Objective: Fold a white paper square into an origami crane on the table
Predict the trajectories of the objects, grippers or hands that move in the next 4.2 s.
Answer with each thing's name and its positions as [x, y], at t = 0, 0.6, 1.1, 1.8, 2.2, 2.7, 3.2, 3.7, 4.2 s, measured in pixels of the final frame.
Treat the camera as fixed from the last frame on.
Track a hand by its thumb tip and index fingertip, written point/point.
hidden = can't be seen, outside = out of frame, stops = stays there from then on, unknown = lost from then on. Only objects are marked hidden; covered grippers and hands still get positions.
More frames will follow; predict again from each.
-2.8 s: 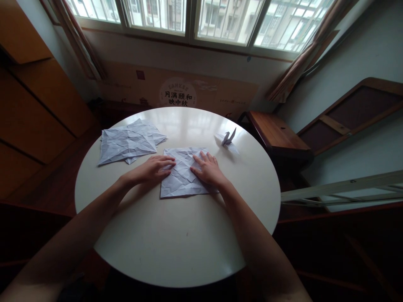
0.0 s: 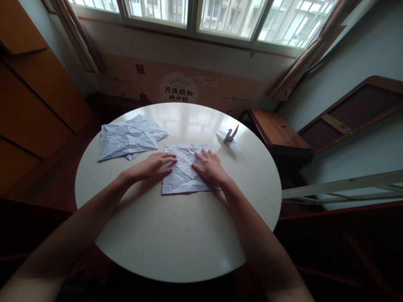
left hand: [173, 170]/[179, 162] [173, 170]/[179, 162] [174, 171]/[179, 163] [173, 170]/[179, 162] [173, 170]/[179, 162] [173, 168]/[179, 161] [170, 162]/[177, 159] [169, 153]/[169, 147] [166, 150]/[155, 133]

